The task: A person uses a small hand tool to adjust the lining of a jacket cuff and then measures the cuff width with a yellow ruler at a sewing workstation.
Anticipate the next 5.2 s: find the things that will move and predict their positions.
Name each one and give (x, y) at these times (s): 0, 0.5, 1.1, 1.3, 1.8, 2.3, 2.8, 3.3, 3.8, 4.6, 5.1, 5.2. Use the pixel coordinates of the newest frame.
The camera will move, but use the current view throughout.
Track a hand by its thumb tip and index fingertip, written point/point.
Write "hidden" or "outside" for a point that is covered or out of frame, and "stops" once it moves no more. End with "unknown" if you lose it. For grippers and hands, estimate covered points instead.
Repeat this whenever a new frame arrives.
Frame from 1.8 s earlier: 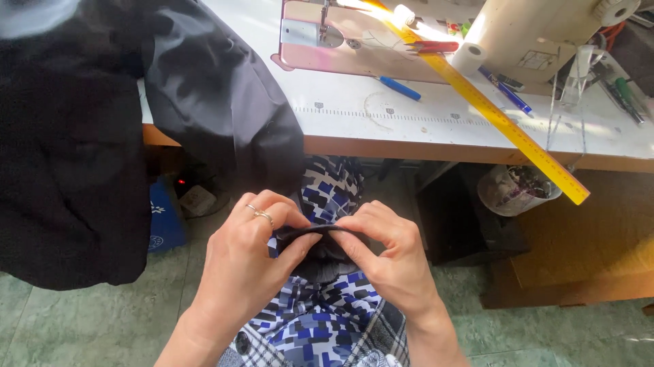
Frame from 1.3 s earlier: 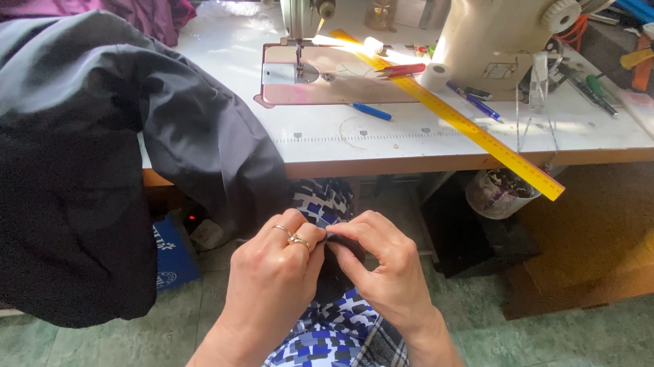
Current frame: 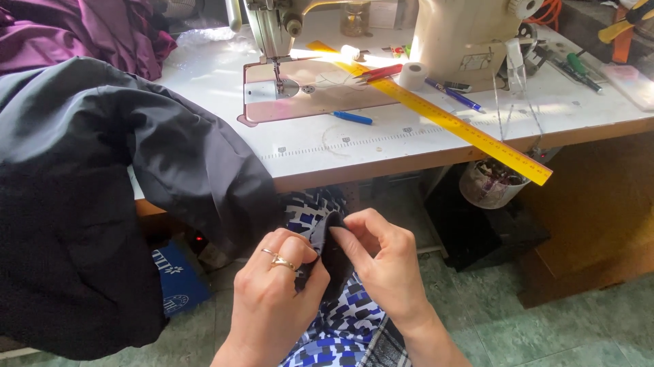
black zip jacket: (110, 171) (115, 172) (114, 173) (115, 172) (116, 174) (117, 173) (113, 173) (115, 172) (105, 179) stops
left hand: (315, 256)/(309, 264) (293, 251)/(286, 263) (319, 246)/(309, 256) (322, 251)/(315, 246) (309, 256)/(321, 249) (299, 265)/(303, 247) (305, 269)/(286, 252) (258, 266)/(255, 270) (309, 285)/(294, 256) (284, 277)/(258, 276) (293, 270)/(292, 272) (292, 269)/(292, 270)
right hand: (334, 232)/(336, 236) (331, 236)/(332, 231) (325, 242)/(349, 270) (327, 246)/(342, 273) (331, 244)/(348, 267) (344, 246)/(327, 243) (347, 233)/(330, 231) (343, 233)/(326, 231) (314, 268)/(314, 281) (308, 269)/(318, 263) (308, 268)/(322, 258) (309, 263)/(322, 242)

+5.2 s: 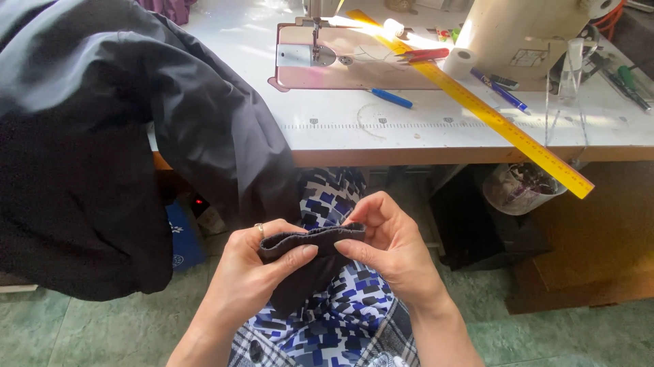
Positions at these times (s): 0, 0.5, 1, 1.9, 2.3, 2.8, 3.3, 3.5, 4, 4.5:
black zip jacket: (129, 122) (158, 107) (207, 117) (151, 212) outside outside (124, 61) (162, 66) (172, 58) (172, 62)
long yellow ruler: (470, 102) (470, 102) (470, 102) (470, 102) (470, 102) (470, 102) (470, 102) (470, 102) (475, 99) (503, 95)
left hand: (317, 248)/(316, 249) (318, 246)/(317, 248) (333, 210)/(333, 208) (159, 200)/(162, 195) (109, 155)/(113, 148) outside outside outside (289, 122)/(288, 135) (288, 111)/(279, 127)
right hand: (336, 244)/(353, 224) (341, 235)/(343, 243) (395, 186)/(390, 185) (140, 176)/(132, 179) outside unknown

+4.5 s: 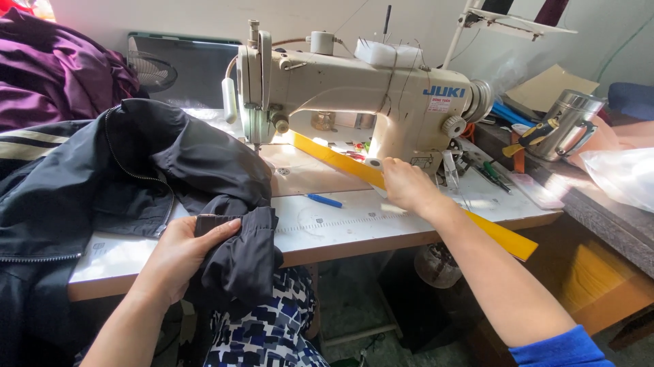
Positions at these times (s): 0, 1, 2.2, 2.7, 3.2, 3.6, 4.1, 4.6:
black zip jacket: (133, 194) (143, 189) (54, 227) (66, 224) (64, 223) (94, 213) (119, 210) (124, 212)
long yellow ruler: (409, 192) (532, 201) (337, 317) (383, 329) (392, 317) (375, 323) (382, 325) (384, 328)
left hand: (239, 223)/(232, 237) (238, 223)/(230, 240) (254, 287)/(259, 285) (271, 293)/(280, 296) (271, 310)/(286, 305) (245, 297)/(258, 296) (236, 304)/(247, 302) (241, 315)/(249, 308)
right hand: (385, 180)/(385, 180) (513, 217)/(543, 197) (339, 356)/(318, 291) (312, 347)/(298, 291) (322, 334)/(307, 282) (332, 333)/(319, 276) (335, 319)/(306, 281) (337, 329)/(305, 308)

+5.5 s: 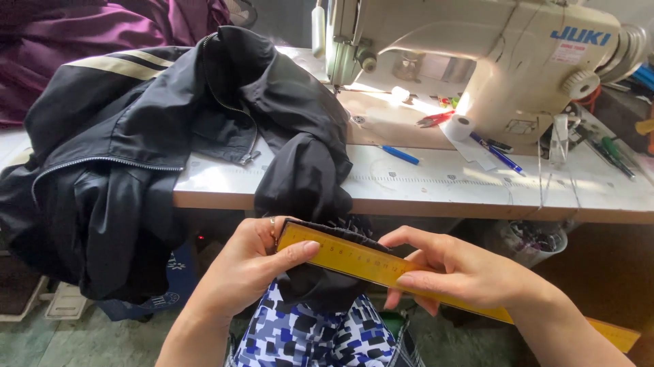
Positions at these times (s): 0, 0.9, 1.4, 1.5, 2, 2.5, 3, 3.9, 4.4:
black zip jacket: (169, 133) (213, 128) (213, 127) (206, 125) (213, 122) (162, 124) (165, 129) (181, 133) (187, 136)
long yellow ruler: (450, 288) (442, 281) (443, 283) (441, 282) (589, 252) (466, 156) (458, 155) stops
left hand: (318, 246)/(325, 248) (309, 242)/(315, 244) (309, 245)/(314, 245) (307, 244)/(312, 243) (289, 231)/(296, 225) (305, 227)/(306, 227) (314, 228)/(320, 219) (326, 245)/(319, 238) (325, 251)/(337, 234)
right hand: (399, 277)/(375, 253) (395, 272)/(371, 251) (396, 275)/(371, 252) (396, 279)/(374, 252) (480, 167)/(473, 148) (386, 119)/(383, 110) (347, 234)/(353, 219) (338, 256)/(337, 248) (346, 256)/(354, 262)

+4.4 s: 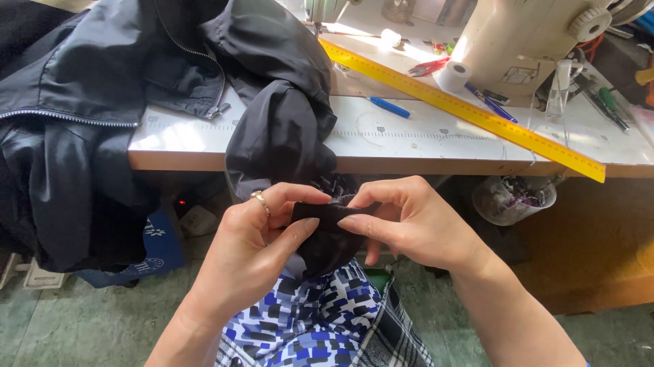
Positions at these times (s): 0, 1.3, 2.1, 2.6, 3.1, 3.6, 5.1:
black zip jacket: (138, 87) (145, 81) (148, 79) (151, 82) (149, 83) (149, 86) (151, 88)
left hand: (316, 221)/(329, 202) (333, 231)/(348, 205) (338, 229)/(350, 217) (340, 234)/(351, 225) (335, 236)/(337, 227) (327, 230)/(323, 232) (332, 227)/(315, 245)
right hand: (340, 225)/(348, 231) (352, 239)/(355, 244) (357, 237)/(364, 249) (357, 236)/(341, 236) (354, 239)/(354, 247) stops

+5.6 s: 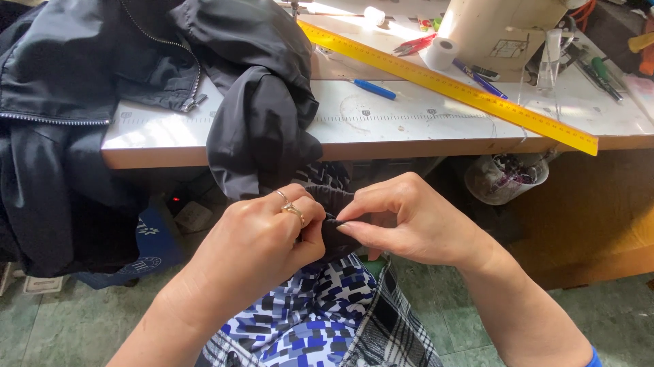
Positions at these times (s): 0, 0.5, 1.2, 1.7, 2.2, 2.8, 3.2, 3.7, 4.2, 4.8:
left hand: (313, 216)/(307, 227) (316, 227)/(318, 227) (319, 229)/(319, 226) (332, 245)/(336, 239) (327, 244)/(329, 242) (331, 241)/(333, 240) (330, 235)/(322, 236) (324, 250)/(319, 236) (321, 212)/(320, 222) (325, 227)/(325, 229)

